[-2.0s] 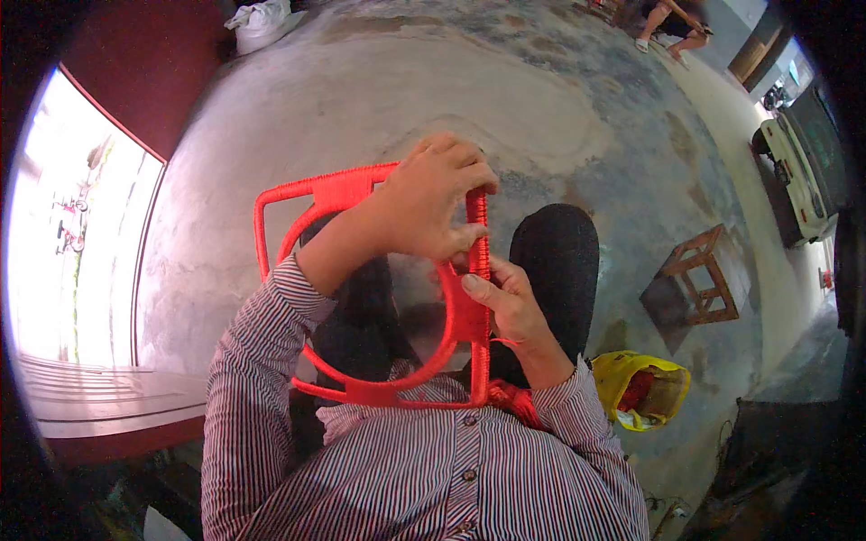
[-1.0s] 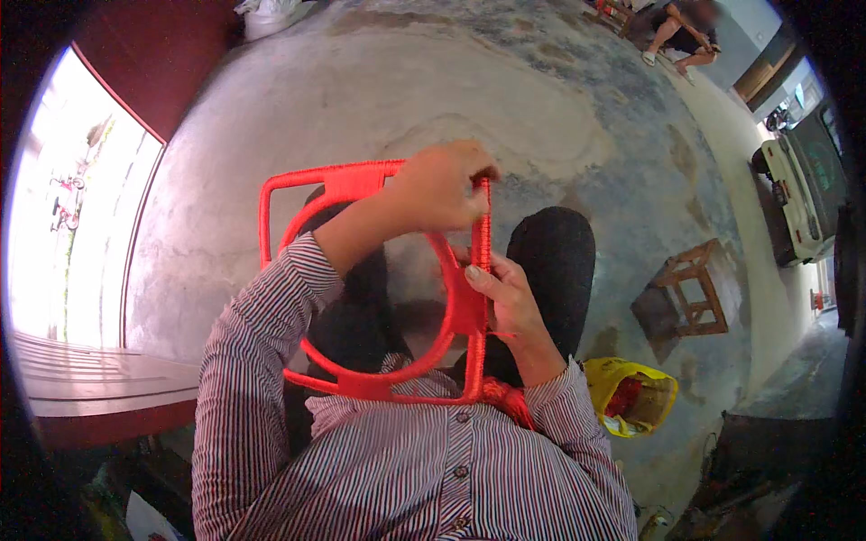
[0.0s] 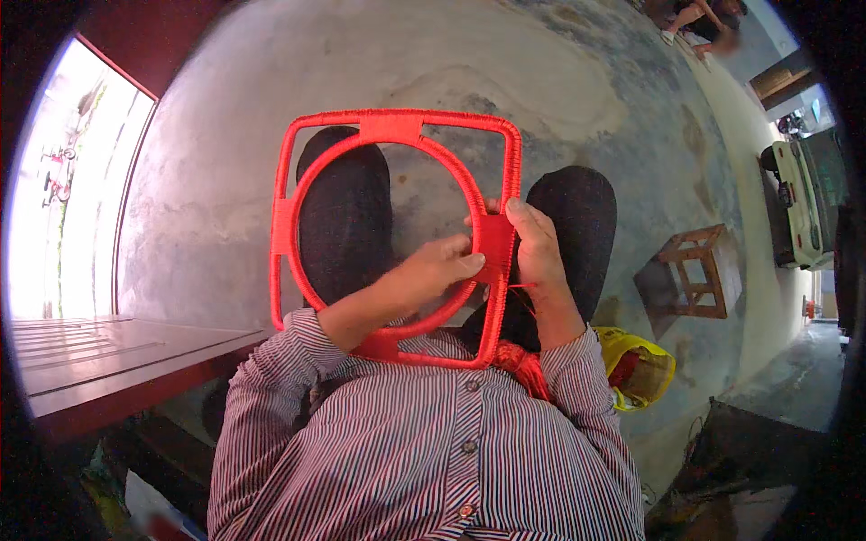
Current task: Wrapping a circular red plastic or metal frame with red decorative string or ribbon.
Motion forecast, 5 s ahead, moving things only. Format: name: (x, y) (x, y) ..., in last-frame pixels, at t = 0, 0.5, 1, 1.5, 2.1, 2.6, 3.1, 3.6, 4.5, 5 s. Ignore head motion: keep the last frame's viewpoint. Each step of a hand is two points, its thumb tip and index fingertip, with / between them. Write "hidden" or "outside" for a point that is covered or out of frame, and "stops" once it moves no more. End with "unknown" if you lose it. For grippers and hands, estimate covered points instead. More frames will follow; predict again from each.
red string-wrapped square frame with inner ring: (392, 237) (406, 225) (396, 215) (410, 161) (424, 171) (420, 167) (412, 175) (407, 183) (373, 197) (96, 273)
left hand: (483, 259)/(491, 258) (496, 270)/(494, 262) (429, 123)/(445, 127) (469, 109)/(479, 125) (518, 238)/(559, 196) (450, 270)/(457, 231) (462, 294)/(451, 229) (462, 313)/(447, 265) (424, 303)/(400, 294) (355, 405)/(307, 403)
right hand: (518, 202)/(487, 206) (509, 216)/(485, 220) (493, 210)/(473, 203) (461, 232)/(442, 224) (491, 212)/(477, 206) (487, 218)/(471, 205) (484, 232)/(472, 210) (486, 227)/(469, 214) (535, 189)/(489, 187) (556, 184)/(490, 168)

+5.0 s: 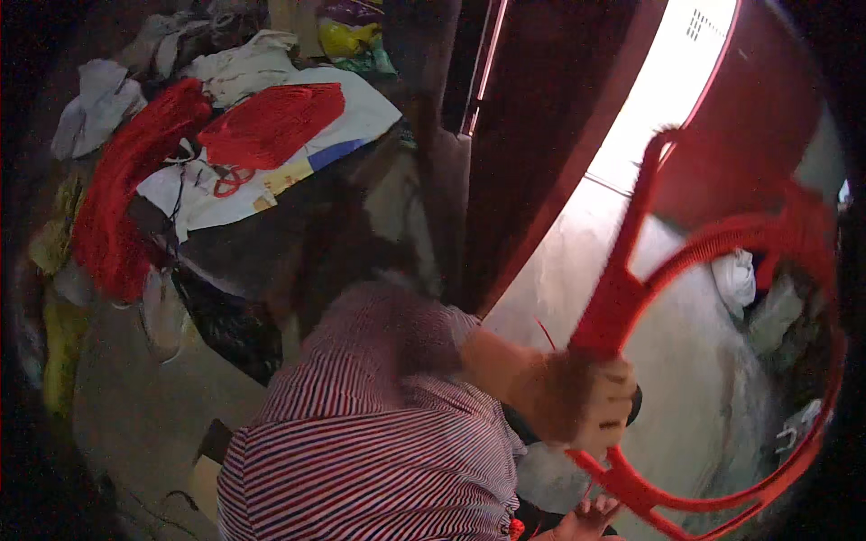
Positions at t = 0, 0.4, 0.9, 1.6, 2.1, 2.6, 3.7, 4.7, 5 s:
red string-wrapped square frame with inner ring: (710, 352) (405, 43) (265, 81) (300, 105) (282, 110) hidden hidden hidden hidden
left hand: (586, 448)/(602, 423) (446, 188)/(419, 176) (319, 83)/(296, 84) (308, 109)/(302, 108) (363, 121)/(360, 107) (505, 267)/(512, 261) (611, 446)/(616, 448) unknown
right hand: (624, 536)/(630, 500) (620, 528)/(625, 490) (618, 526)/(620, 494) (618, 529)/(620, 501) (612, 519)/(611, 495) (602, 524)/(603, 499) outside outside (657, 506)/(658, 496)

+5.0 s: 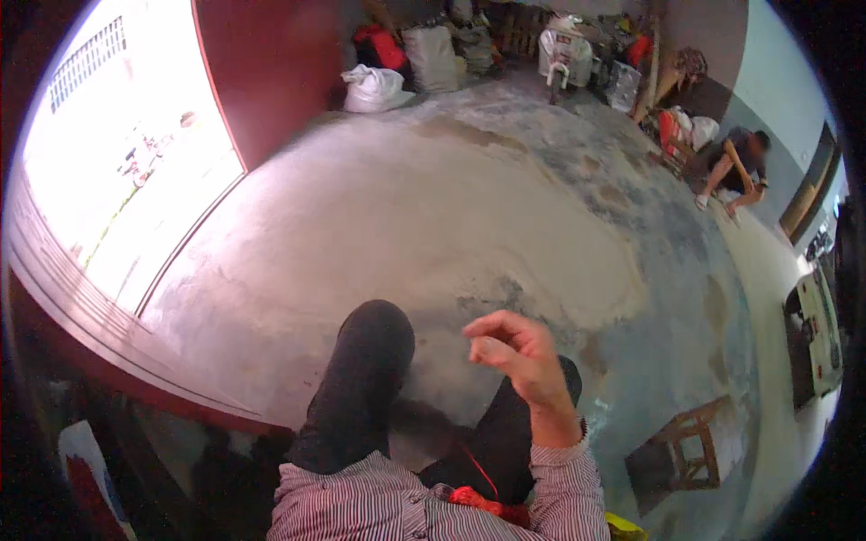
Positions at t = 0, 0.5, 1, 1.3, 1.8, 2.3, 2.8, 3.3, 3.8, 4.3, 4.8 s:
black square frame with inner ring: hidden hidden hidden hidden hidden hidden hidden hidden (209, 458) (298, 430) (347, 287)
right hand: (480, 343)/(470, 333) (461, 328)/(461, 331) (462, 333)/(462, 337) (463, 335)/(463, 340) (458, 336)/(456, 337) (458, 340)/(456, 340) (453, 352)/(453, 349) (449, 364)/(450, 355) (454, 365)/(455, 357) (457, 371)/(461, 366) (494, 397)/(496, 390)

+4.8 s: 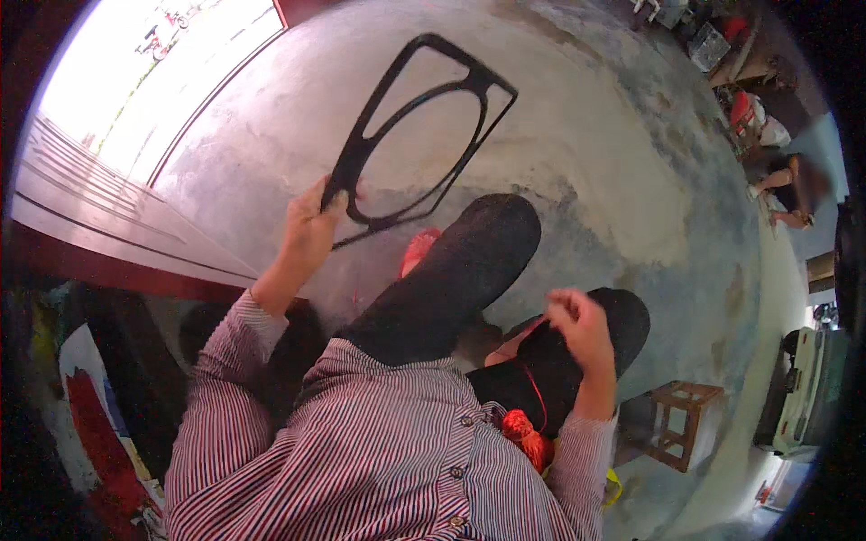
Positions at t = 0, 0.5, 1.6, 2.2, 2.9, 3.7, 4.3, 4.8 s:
black square frame with inner ring: (417, 149) (427, 87) (480, 222) (485, 236) (465, 261) (445, 234) (517, 242) (457, 255)
bundle of red string: (526, 438) (501, 433) (612, 396) (597, 345) (558, 327) (547, 325) (546, 283) (619, 330)
left hand: (343, 194)/(351, 183) (309, 127)/(334, 120) (373, 234)/(390, 234) (372, 252)/(388, 248) (381, 259)/(404, 263) (390, 164)/(429, 187) (485, 232)/(500, 225) (428, 274)/(439, 253)
right hand: (550, 309)/(550, 300) (500, 415)/(515, 395) (687, 367)/(666, 310) (632, 319)/(622, 292) (578, 284)/(573, 284) (577, 289)/(567, 284) (605, 212)/(580, 195) (665, 298)/(657, 293)

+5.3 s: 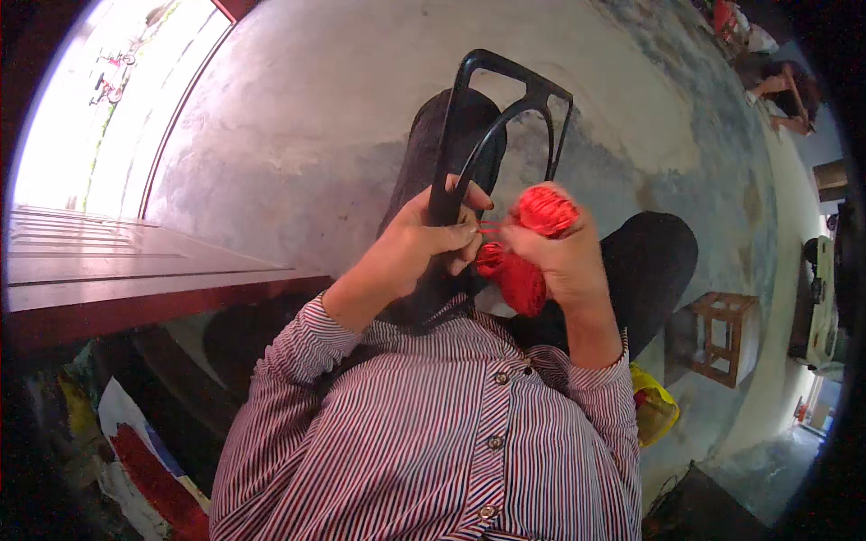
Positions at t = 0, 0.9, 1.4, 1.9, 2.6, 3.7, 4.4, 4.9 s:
black square frame with inner ring: (498, 183) (502, 180) (501, 180) (518, 184) (514, 184) (508, 181) (509, 186) (517, 189)
bundle of red string: (528, 250) (562, 203) (512, 240) (523, 231) (518, 237) (493, 262) (505, 213) (509, 214)
left hand: (472, 229)/(484, 205) (468, 213)/(470, 172) (463, 198)/(456, 181) (474, 204)/(471, 181) (472, 207)/(463, 181) (462, 195)/(458, 188) (466, 214)/(465, 191) (470, 213)/(464, 207)
right hand: (504, 236)/(517, 212) (552, 162)/(562, 155) (491, 217)/(502, 202) (501, 203)/(513, 191) (492, 222)/(506, 199) (476, 241)/(488, 225) (475, 185)/(495, 174) (487, 179)/(500, 174)

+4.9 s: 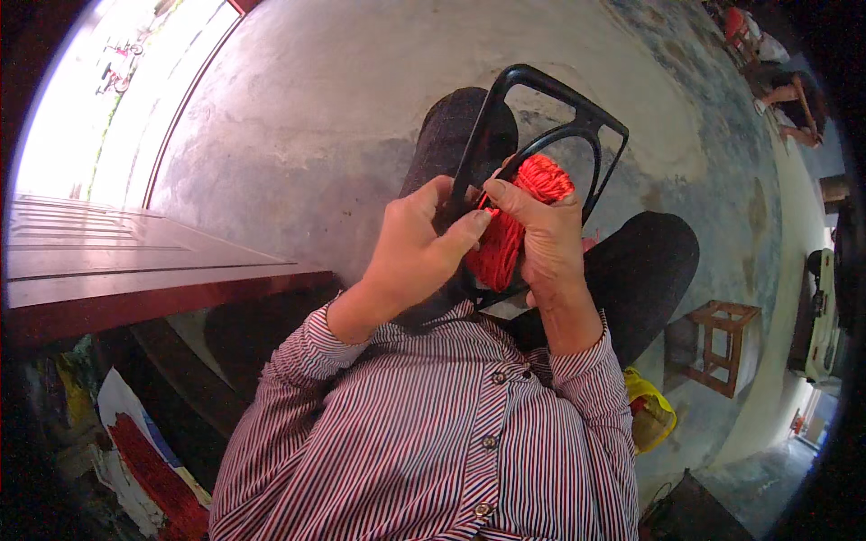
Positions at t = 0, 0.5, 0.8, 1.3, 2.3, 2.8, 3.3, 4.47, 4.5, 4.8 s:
black square frame with inner ring: (525, 193) (533, 187) (509, 190) (525, 212) (537, 217) (513, 203) (523, 216) (542, 219) stops
bundle of red string: (516, 219) (531, 260) (467, 318) (537, 205) (627, 300) (719, 332) (542, 228) (627, 305) (622, 303) (534, 245)
left hand: (476, 216)/(470, 210) (465, 194)/(464, 194) (447, 202)/(445, 201) (486, 226)/(503, 196) (469, 220)/(463, 207) (452, 202)/(458, 183) (472, 215)/(484, 189) (476, 224)/(474, 211) stops
right hand: (495, 183)/(508, 178) (550, 197)/(542, 196) (475, 326)/(466, 266) (554, 165)/(538, 135) (685, 275)/(665, 248) (764, 301)/(749, 293) (560, 212)/(560, 157) (673, 294)/(647, 249) (679, 304)/(658, 259) (513, 224)/(541, 201)

